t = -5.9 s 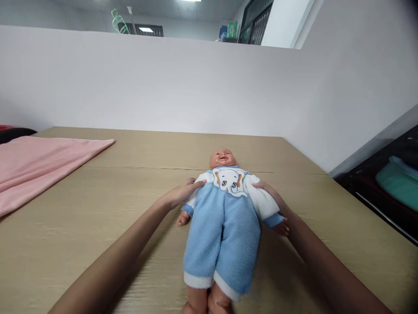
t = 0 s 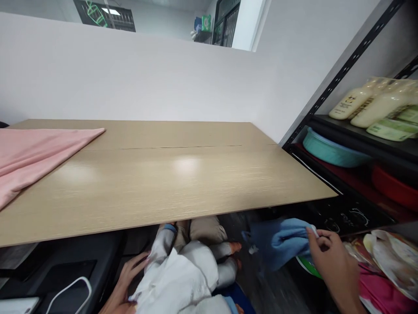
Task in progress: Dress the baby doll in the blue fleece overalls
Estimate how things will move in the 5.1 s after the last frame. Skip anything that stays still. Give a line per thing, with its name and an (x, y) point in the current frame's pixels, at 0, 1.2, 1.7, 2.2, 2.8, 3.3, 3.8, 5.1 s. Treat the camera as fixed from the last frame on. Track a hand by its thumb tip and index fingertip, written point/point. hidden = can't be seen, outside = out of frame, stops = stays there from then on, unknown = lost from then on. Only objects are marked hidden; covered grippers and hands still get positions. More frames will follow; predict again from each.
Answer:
baby doll in white clothes: (180, 277) hidden (176, 271) (187, 217) (188, 180) (187, 171) (184, 153) (184, 155)
blue fleece overalls: (281, 242) (208, 250) hidden hidden hidden hidden hidden hidden
right hand: (309, 229)/(318, 236) (225, 239)/(216, 243) (203, 290)/(202, 223) (207, 185)/(201, 180) (203, 162)/(200, 167) (209, 164)/(209, 155) (213, 167)/(210, 154) (211, 169)/(210, 155)

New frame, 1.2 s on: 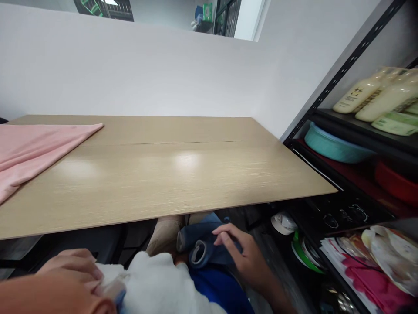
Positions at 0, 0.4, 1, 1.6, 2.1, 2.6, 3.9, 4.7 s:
baby doll in white clothes: hidden (169, 265) (182, 213) (185, 176) (185, 167) (182, 148) stops
blue fleece overalls: (204, 244) hidden hidden hidden hidden hidden hidden (196, 227)
right hand: (220, 235)/(212, 238) (195, 284)/(196, 218) (203, 180)/(198, 176) (201, 157)/(198, 163) (207, 160)/(208, 150) (211, 163)/(209, 150) (209, 165)/(208, 150) (200, 213)/(200, 207)

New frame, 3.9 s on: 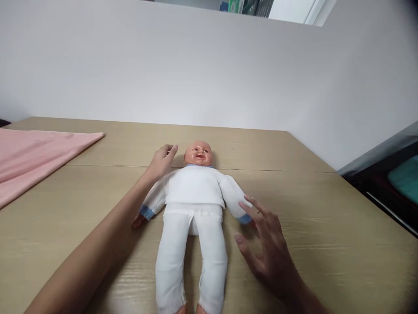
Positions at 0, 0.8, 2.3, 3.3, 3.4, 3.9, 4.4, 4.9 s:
left hand: (178, 144)/(180, 151) outside/(158, 295) unknown
right hand: (239, 232)/(241, 206) outside unknown

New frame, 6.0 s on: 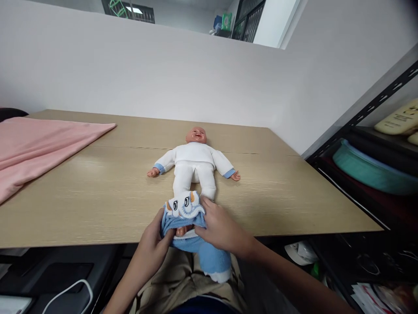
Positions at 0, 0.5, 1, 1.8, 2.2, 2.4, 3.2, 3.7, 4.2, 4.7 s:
blue fleece overalls: (196, 232) (195, 219) (198, 211) (195, 215) (201, 214) (200, 215) (205, 219) (205, 226) (215, 214) (218, 219)
left hand: (174, 223)/(175, 207) (174, 202)/(174, 194) (183, 207)/(180, 208) (170, 194)/(170, 197) (202, 200)/(192, 191) (202, 197)/(197, 191) (200, 202)/(206, 200) (199, 213)/(208, 204) (208, 230)/(203, 228) (208, 210)/(210, 205)
right hand: (196, 225)/(187, 210) (193, 212)/(189, 201) (195, 210)/(193, 200) (215, 207)/(208, 193) (205, 209)/(202, 198) (220, 199)/(224, 202) (215, 228)/(207, 217) (218, 261)/(214, 248) (214, 237)/(209, 207) (221, 222)/(223, 203)

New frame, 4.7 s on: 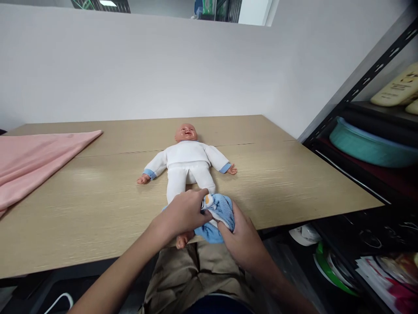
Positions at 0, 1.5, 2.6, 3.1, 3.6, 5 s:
blue fleece overalls: (216, 218) (205, 204) (193, 203) (193, 186) (195, 183) (194, 180)
left hand: (205, 211)/(206, 205) (206, 205)/(204, 206) (173, 195)/(168, 196) (181, 165)/(177, 171) (176, 168)/(176, 173) (177, 158)/(177, 159)
right hand: (218, 221)/(220, 200) (218, 205)/(216, 196) (208, 183)/(210, 183) (207, 156)/(210, 160) (207, 163)/(211, 167) (206, 155)/(210, 161)

